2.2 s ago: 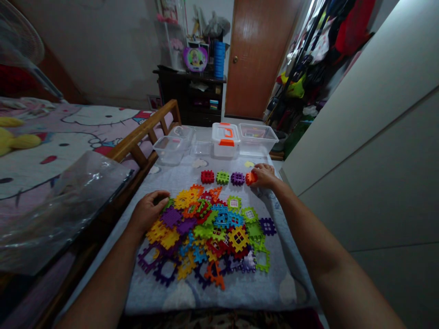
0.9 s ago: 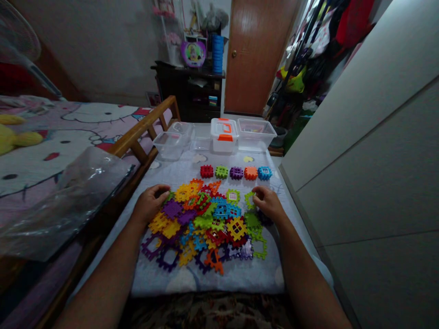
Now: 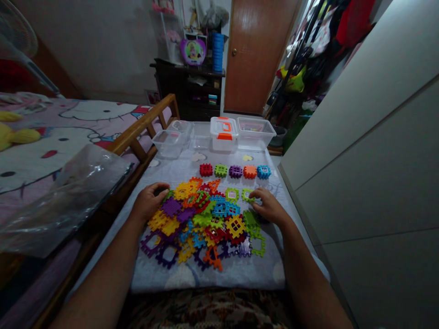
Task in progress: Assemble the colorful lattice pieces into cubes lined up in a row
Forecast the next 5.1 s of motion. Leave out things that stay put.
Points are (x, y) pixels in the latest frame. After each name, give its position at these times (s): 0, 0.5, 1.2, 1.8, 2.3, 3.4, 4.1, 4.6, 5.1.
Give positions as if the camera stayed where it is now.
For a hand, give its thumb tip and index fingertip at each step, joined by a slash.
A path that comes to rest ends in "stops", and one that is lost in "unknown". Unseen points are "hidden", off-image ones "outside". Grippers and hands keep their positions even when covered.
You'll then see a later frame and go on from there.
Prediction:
lime green lattice piece: (248, 195) (248, 195) (248, 195) (248, 195) (248, 195) (248, 195) (249, 196) (231, 175) (219, 168)
lime green lattice piece with white center: (232, 194) (232, 194) (232, 194) (232, 194) (233, 194) (252, 188) (249, 193) (232, 172) (219, 167)
right hand: (253, 204)/(249, 200) (257, 225)/(248, 217) (248, 207)/(243, 202) (238, 196)/(234, 191) (238, 199)/(235, 196) (253, 194)/(253, 183) (249, 201)/(249, 188) (232, 181)/(233, 169) (220, 174)/(224, 165)

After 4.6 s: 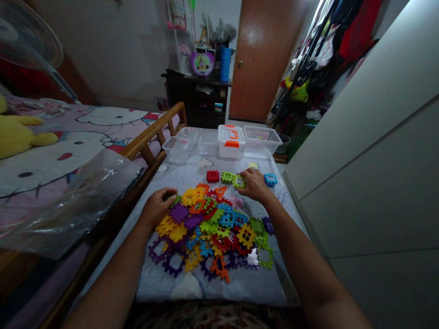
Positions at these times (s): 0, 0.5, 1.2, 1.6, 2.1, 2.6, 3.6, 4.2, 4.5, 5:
lime green lattice piece: (239, 183) (227, 176) (226, 174) (227, 175) (227, 175) (227, 175) (227, 175) hidden hidden hidden
lime green lattice piece with white center: (239, 180) (227, 174) stops
yellow lattice frame piece: hidden hidden hidden hidden hidden hidden (202, 197) (193, 196) (190, 187) (189, 187)
left hand: (177, 196)/(177, 193) (176, 196)/(177, 194) (176, 197)/(177, 194) (176, 197)/(177, 194) (183, 194)/(184, 189) (204, 195)/(209, 191) (191, 194)/(197, 188) (188, 202)/(195, 195) (186, 191)/(193, 186) (191, 195)/(197, 182)
right hand: (239, 189)/(240, 177) (227, 181)/(230, 172) (230, 185)/(225, 170) (231, 184)/(226, 167) (220, 197)/(213, 198) (231, 201)/(227, 202) (261, 197)/(257, 196) (264, 195)/(262, 193) stops

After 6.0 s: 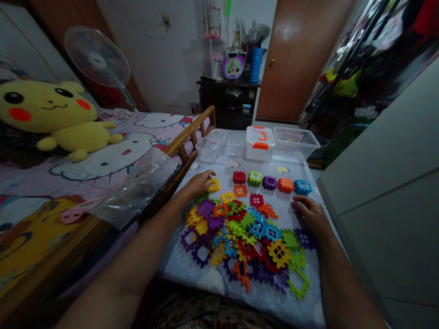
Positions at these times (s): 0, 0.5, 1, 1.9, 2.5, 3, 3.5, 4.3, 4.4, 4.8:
yellow lattice frame piece: (214, 186) (216, 188) (214, 187) (216, 186) (227, 177) stops
yellow lattice piece: (214, 184) (216, 186) (214, 185) (216, 184) (227, 175) stops
left hand: (210, 182)/(215, 176) (214, 193)/(218, 182) (214, 192)/(212, 182) (216, 191)/(215, 184) (224, 182)/(227, 177) (224, 182)/(228, 177) unknown

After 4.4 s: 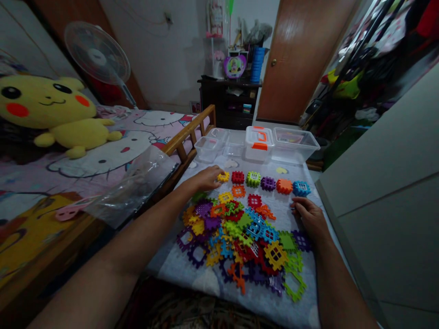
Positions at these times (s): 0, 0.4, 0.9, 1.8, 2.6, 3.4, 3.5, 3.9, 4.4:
purple lattice piece: (203, 208) (203, 208) (206, 206) (209, 195) (215, 190) stops
purple lattice piece: hidden hidden hidden hidden (207, 205) (213, 192) (213, 189) stops
left hand: (218, 185)/(224, 177) (198, 202)/(203, 196) (200, 213)/(205, 200) (207, 193)/(213, 187) (202, 212)/(210, 202) (209, 191)/(213, 187) (211, 195)/(214, 185) (212, 197)/(214, 185) (212, 200)/(216, 187)

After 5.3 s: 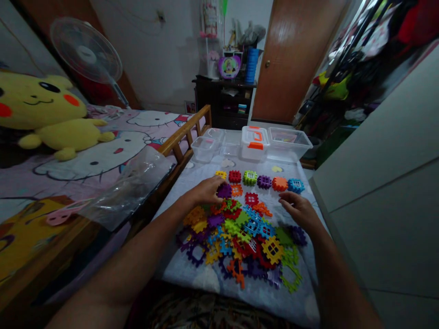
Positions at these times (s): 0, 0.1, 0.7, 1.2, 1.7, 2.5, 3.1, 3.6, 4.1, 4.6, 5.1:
purple lattice piece: (224, 192) (230, 195) (237, 204) (238, 204) (239, 203) (267, 179) stops
purple lattice piece: (224, 190) (230, 193) (237, 202) (238, 202) (239, 201) (267, 177) stops
left hand: (221, 200)/(228, 187) (225, 203)/(233, 190) (233, 212)/(244, 190) (233, 213)/(243, 193) (233, 212)/(244, 194) (205, 193)/(201, 186) (200, 194)/(198, 189) (199, 194)/(197, 190) (199, 195)/(198, 190) (201, 195)/(200, 189) (229, 237)/(231, 211)
right hand: (278, 202)/(277, 198) (265, 205)/(263, 196) (239, 212)/(237, 195) (240, 213)/(238, 196) (241, 212)/(237, 196) (269, 185)/(269, 176) (266, 185)/(267, 176) (276, 183)/(275, 171) (290, 210)/(288, 207) (292, 209)/(290, 206) (294, 208)/(293, 206)

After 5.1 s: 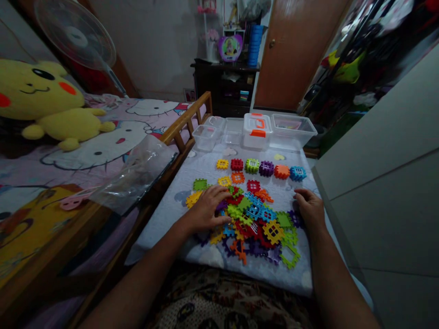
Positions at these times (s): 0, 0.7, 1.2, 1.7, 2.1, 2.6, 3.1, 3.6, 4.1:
yellow four-pane window piece: (273, 232) (273, 232) (273, 232) (273, 232) (276, 225) (279, 217) (282, 209) (294, 202) (296, 195)
pile of colorful lattice pieces: (237, 219) (237, 219) (237, 219) (237, 214) (237, 211) stops
left hand: (231, 221)/(233, 198) (243, 249)/(247, 215) (244, 253)/(252, 221) (245, 250)/(253, 220) (249, 248)/(254, 220) (248, 226)/(252, 213) (250, 240)/(258, 220) (215, 200)/(214, 185) (200, 173)/(200, 173)
right hand: (295, 195)/(294, 193) (296, 195)/(294, 193) (295, 195)/(294, 192) (263, 245)/(265, 212) (256, 243)/(253, 222) (271, 222)/(265, 218) (278, 212)/(276, 200) (287, 204)/(289, 197) (298, 199)/(302, 193)

